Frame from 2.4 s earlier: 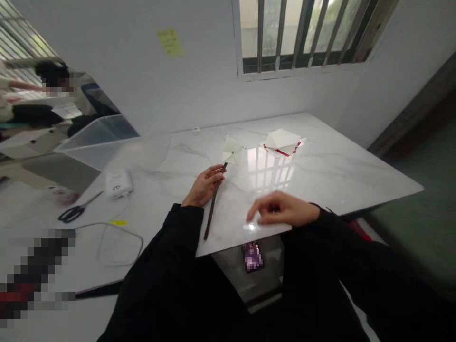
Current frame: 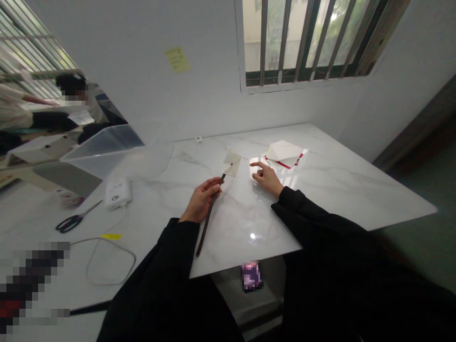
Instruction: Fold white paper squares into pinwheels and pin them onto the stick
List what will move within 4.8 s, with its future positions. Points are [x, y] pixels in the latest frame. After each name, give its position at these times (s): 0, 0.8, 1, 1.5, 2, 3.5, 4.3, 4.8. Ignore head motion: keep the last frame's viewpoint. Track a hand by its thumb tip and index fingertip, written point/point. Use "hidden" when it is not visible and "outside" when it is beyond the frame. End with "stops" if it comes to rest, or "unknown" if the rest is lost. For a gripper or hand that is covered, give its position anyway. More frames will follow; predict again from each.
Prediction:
white paper pinwheel sheet: [232, 162] [236, 166] [236, 166] [233, 164] [241, 169] [237, 166] [231, 165] [229, 164]
small metal pin: [232, 163] [236, 166] [236, 166] [233, 163] [242, 169] [237, 166] [231, 164] [230, 164]
right hand: [256, 176]/[251, 168] [257, 176]/[254, 180] [258, 175]/[251, 167] [250, 183]/[245, 188] [256, 173]/[253, 154] [256, 176]/[251, 175] [246, 185]/[238, 178] [245, 186]/[244, 189]

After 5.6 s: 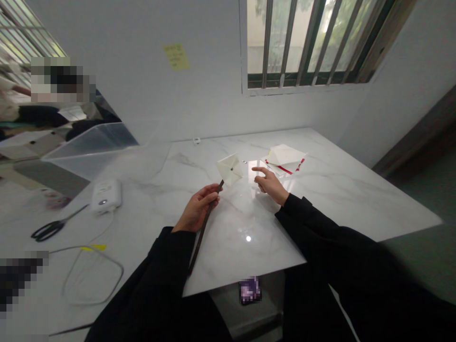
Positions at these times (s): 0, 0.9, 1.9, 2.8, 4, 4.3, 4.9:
brown stick: [204, 224] [204, 225] [205, 226] [206, 226] [208, 225] [206, 228] [234, 203]
white paper pinwheel sheet: [231, 169] [232, 169] [233, 170] [232, 170] [237, 173] [234, 171] [232, 146]
small metal pin: [232, 169] [232, 169] [233, 170] [233, 170] [238, 173] [234, 171] [234, 146]
left hand: [219, 194]/[218, 187] [221, 195]/[219, 188] [222, 196]/[221, 189] [221, 195]/[220, 188] [224, 199]/[224, 191] [223, 196]/[222, 189] [233, 176]/[228, 166]
right hand: [255, 181]/[251, 171] [244, 202]/[238, 206] [258, 177]/[256, 168] [257, 218]/[247, 219] [263, 173]/[275, 150] [266, 217]/[263, 222] [238, 191]/[238, 200]

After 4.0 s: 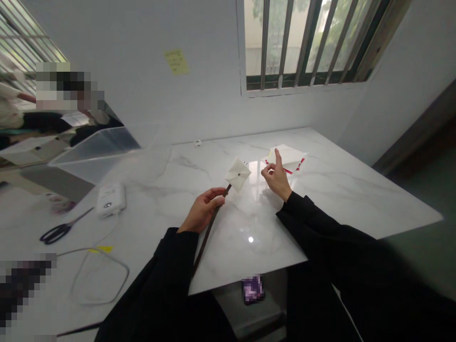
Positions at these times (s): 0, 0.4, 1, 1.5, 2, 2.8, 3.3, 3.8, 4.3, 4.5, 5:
brown stick: [210, 225] [208, 229] [235, 203] [238, 219] [233, 226] [226, 236] [223, 238] [218, 240] [215, 241] [215, 240] [223, 239]
white paper pinwheel sheet: [238, 174] [234, 172] [232, 148] [223, 166] [224, 170] [225, 176] [226, 177] [226, 178] [226, 179] [227, 177] [234, 178]
small metal pin: [239, 174] [235, 172] [234, 148] [224, 165] [225, 169] [227, 176] [226, 177] [227, 178] [227, 179] [229, 176] [234, 177]
left hand: [226, 199]/[225, 192] [224, 197]/[223, 190] [233, 177]/[228, 167] [224, 175]/[223, 171] unknown
right hand: [263, 173]/[275, 151] [267, 217]/[264, 222] [239, 192]/[239, 201] [231, 211]/[232, 219] [232, 184]/[230, 193] [231, 181]/[230, 180] [231, 182]/[231, 181] [232, 182]/[231, 181] [232, 182]/[232, 181] [233, 181]/[235, 179] [238, 179]/[240, 179]

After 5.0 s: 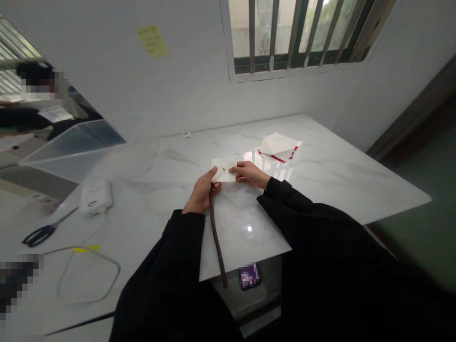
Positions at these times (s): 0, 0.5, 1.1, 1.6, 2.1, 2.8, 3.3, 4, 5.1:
white paper pinwheel sheet: [224, 170] [223, 169] [223, 169] [224, 171] [224, 171] [222, 169] [222, 170] [218, 169] [203, 165]
small metal pin: [224, 169] [223, 169] [223, 169] hidden hidden hidden hidden [234, 164] [238, 173]
left hand: [218, 167]/[219, 173] [224, 170]/[221, 176] [224, 172]/[220, 175] [227, 172]/[223, 176] [227, 172]/[222, 177] [228, 173]/[222, 174] [227, 171]/[221, 174] [223, 170]/[216, 173] [205, 169]/[199, 176]
right hand: [229, 172]/[230, 171] [226, 171]/[230, 172] [228, 168]/[230, 160] [223, 171]/[224, 170] [226, 171]/[225, 172] [226, 169]/[222, 169] [225, 171]/[224, 171] [235, 163]/[234, 164] [239, 173]/[239, 171]

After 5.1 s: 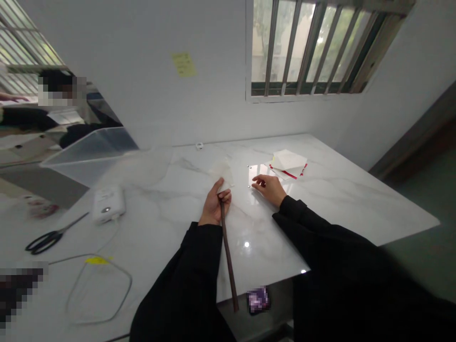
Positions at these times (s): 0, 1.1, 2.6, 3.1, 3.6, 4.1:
brown stick: [227, 251] [234, 245] [231, 254] [236, 249] [237, 249] [240, 248]
white paper pinwheel sheet: [222, 176] [236, 177] [247, 184] [249, 182] [251, 184] [255, 184]
left hand: [224, 180]/[218, 186] [235, 178]/[230, 185] [243, 188]/[239, 190] [242, 185]/[239, 184] [241, 182]/[238, 180] [239, 181]/[235, 183]
right hand: [253, 185]/[253, 183] [255, 177]/[250, 177] [255, 184]/[266, 162] [266, 181]/[260, 174] [260, 180]/[259, 169] [259, 180]/[258, 171]

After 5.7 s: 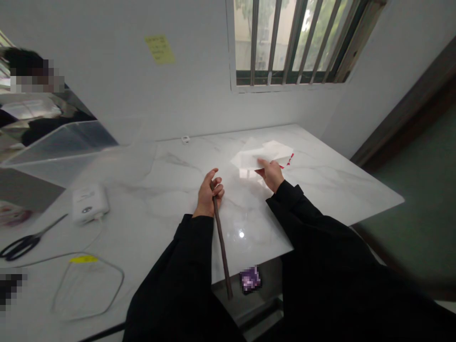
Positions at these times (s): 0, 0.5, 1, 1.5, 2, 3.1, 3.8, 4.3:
brown stick: [221, 237] [210, 242] [208, 244] [232, 230] [243, 228] [229, 238] [224, 229] [223, 229]
white paper pinwheel sheet: [251, 160] [198, 175] [196, 173] stops
left hand: [215, 171]/[217, 169] [208, 178]/[214, 166] [211, 184]/[217, 166] [223, 178]/[222, 170] [226, 177]/[226, 174] [222, 191]/[231, 188] [216, 178]/[222, 175] [214, 177]/[218, 176]
right hand: [257, 159]/[256, 159] [208, 192]/[201, 178] unknown

